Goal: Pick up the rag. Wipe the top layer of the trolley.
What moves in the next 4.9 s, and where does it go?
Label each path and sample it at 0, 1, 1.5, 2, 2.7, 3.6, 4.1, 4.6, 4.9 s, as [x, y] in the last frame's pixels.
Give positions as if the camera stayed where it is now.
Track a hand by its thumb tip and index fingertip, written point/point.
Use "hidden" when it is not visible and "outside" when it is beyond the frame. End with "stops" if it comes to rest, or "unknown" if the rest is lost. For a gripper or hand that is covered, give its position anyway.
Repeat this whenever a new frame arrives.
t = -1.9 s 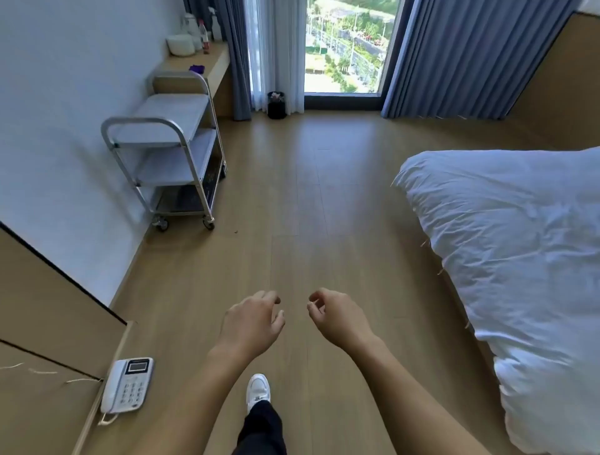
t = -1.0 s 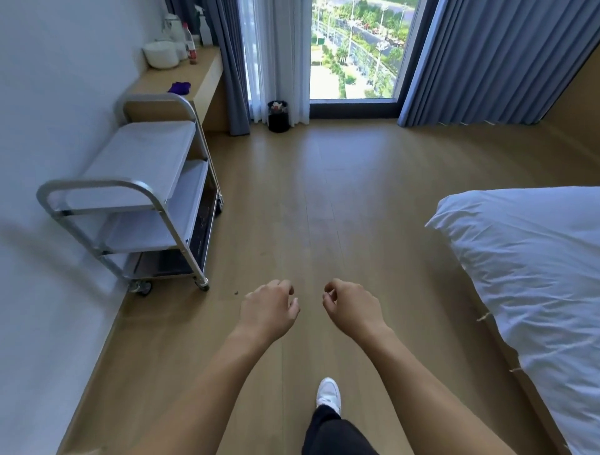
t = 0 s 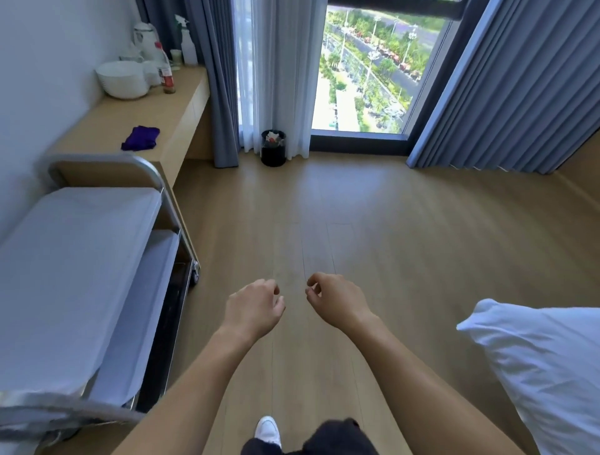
purple rag: [142, 138] [142, 138] [142, 138] [142, 138] [142, 138] [138, 145] [118, 156] [113, 217] [87, 259]
left hand: [282, 292]/[277, 290] [262, 153]/[259, 157] [265, 124]/[263, 128] [236, 92]/[235, 95] [153, 119]/[156, 122] [131, 136]/[132, 142] [134, 158]/[137, 163] [136, 220]/[141, 224] [104, 260]/[108, 266]
right hand: [308, 286]/[308, 283] [276, 144]/[276, 147] [276, 117]/[277, 122] [245, 86]/[245, 90] [145, 98]/[142, 104] [135, 141]/[126, 143] [118, 153]/[106, 158] [112, 215]/[95, 223] [82, 257]/[64, 265]

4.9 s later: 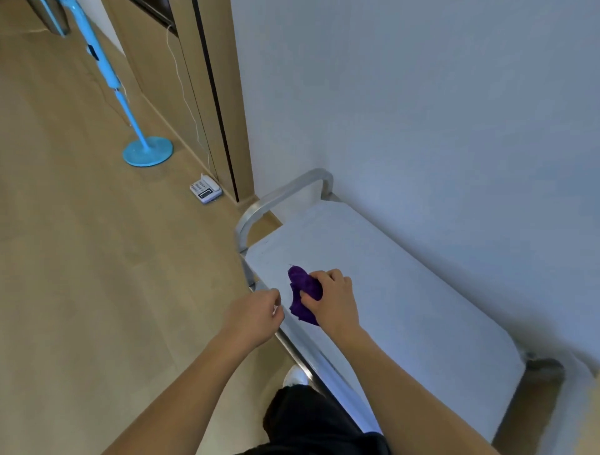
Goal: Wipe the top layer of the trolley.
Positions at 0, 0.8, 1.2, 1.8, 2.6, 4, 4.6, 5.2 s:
purple rag: [305, 295] [316, 258] [312, 266] [323, 236] [280, 249] [296, 281] [319, 249] [319, 242]
left hand: [280, 301]/[277, 304] [273, 260]/[274, 258] [266, 270]/[275, 260] [261, 270]/[277, 256] [239, 272]/[256, 259] [259, 267]/[268, 264] [288, 250]/[296, 231] [284, 250]/[301, 231]
right hand: [303, 290]/[310, 276] [315, 252]/[317, 243] [297, 265]/[306, 256] [313, 232]/[322, 226] [268, 250]/[270, 239] [292, 280]/[306, 270] [310, 248]/[314, 239] [309, 243]/[315, 232]

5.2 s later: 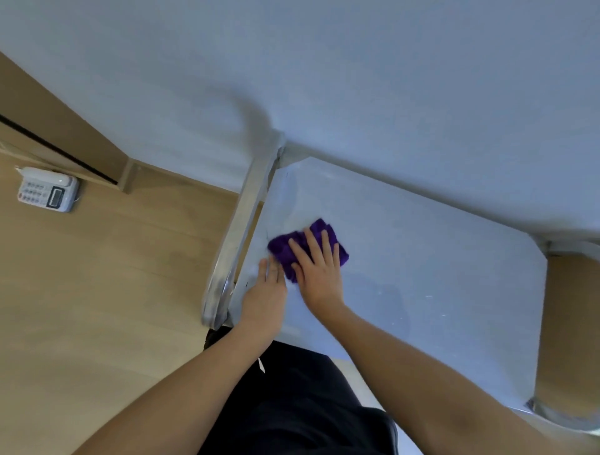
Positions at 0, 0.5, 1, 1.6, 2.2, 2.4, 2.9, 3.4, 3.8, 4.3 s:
purple rag: [307, 249] [304, 177] [305, 172] [310, 256] [321, 298] [323, 298] [329, 315] [349, 329] [325, 333] [416, 353]
left hand: [275, 295]/[279, 254] [271, 298]/[276, 257] [283, 306]/[278, 260] [282, 312]/[278, 261] [281, 317]/[278, 263] [282, 314]/[281, 267] [273, 320]/[284, 283] [260, 327]/[285, 300] [279, 337]/[291, 312] [363, 372]/[376, 344]
right hand: [298, 264]/[295, 242] [293, 184]/[292, 168] [293, 175]/[291, 161] [305, 264]/[302, 245] [312, 315]/[309, 292] [312, 311]/[310, 289] [311, 330]/[318, 303] [332, 333]/[346, 311] [308, 344]/[314, 319] [404, 364]/[406, 340]

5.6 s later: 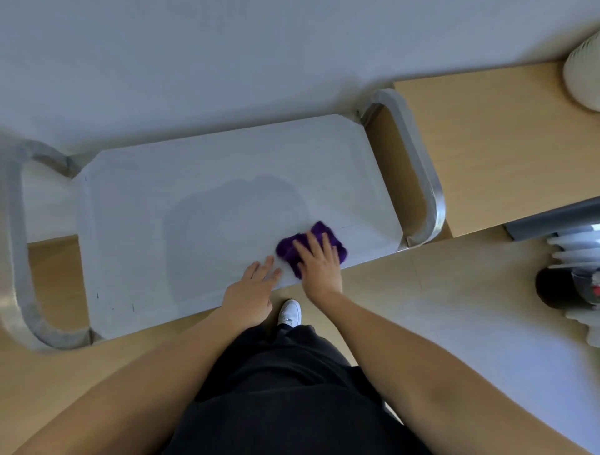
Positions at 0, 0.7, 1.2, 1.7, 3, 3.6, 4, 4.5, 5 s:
purple rag: [310, 248] [324, 237] [336, 227] [359, 201] [353, 171] [358, 161] [360, 142] [346, 125] [345, 119]
left hand: [268, 294]/[280, 263] [290, 274]/[291, 259] [314, 265]/[312, 244] [314, 268]/[313, 244] [311, 270]/[315, 243] [318, 225]/[315, 193] stops
right hand: [304, 265]/[301, 242] [325, 250]/[313, 232] [333, 247]/[320, 227] [345, 216]/[341, 195] [345, 181]/[338, 162] [353, 172]/[346, 150] [351, 151]/[345, 135] [340, 134]/[333, 119] [340, 127]/[330, 114]

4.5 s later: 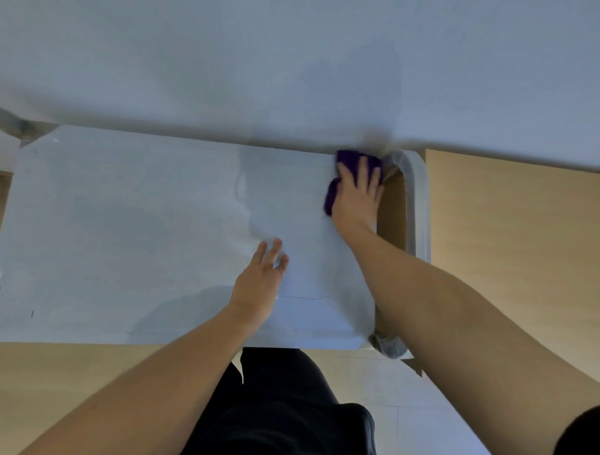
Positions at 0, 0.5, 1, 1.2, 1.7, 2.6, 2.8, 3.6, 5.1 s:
purple rag: [353, 178] [354, 171] [360, 191] [365, 195] [367, 248] [332, 281] [344, 246] [324, 211] [202, 317]
left hand: [272, 284]/[286, 249] [271, 286]/[285, 251] [276, 279]/[289, 250] [278, 284]/[290, 249] [280, 290]/[289, 252] [279, 291]/[290, 253] [276, 292]/[291, 251] [216, 296]/[214, 261] [156, 323]/[162, 293]
right hand: [341, 187]/[341, 165] [345, 179]/[339, 158] [346, 201]/[355, 175] [354, 200]/[366, 179] [354, 252]/[370, 232] [320, 294]/[326, 263] [331, 253]/[336, 226] [315, 223]/[311, 196] [189, 343]/[193, 313]

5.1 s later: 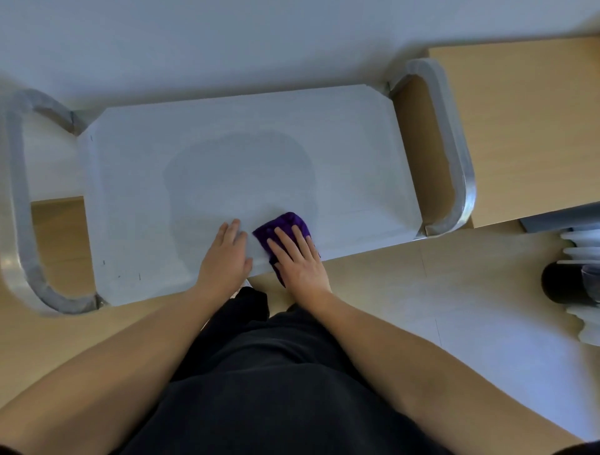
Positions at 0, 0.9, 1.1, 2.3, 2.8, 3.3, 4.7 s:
purple rag: [283, 241] [387, 226] [403, 220] [331, 208] [297, 161] [287, 144] [255, 115]
left hand: [249, 254]/[242, 231] [330, 267]/[325, 246] [331, 266]/[328, 244] [242, 260]/[250, 234] [246, 242]/[243, 220] [277, 212]/[268, 177] [274, 211]/[268, 179]
right hand: [280, 264]/[275, 240] [383, 242]/[381, 219] [397, 233]/[396, 210] [323, 219]/[324, 195] [301, 176]/[290, 153] [293, 159]/[278, 139] [266, 141]/[248, 111]

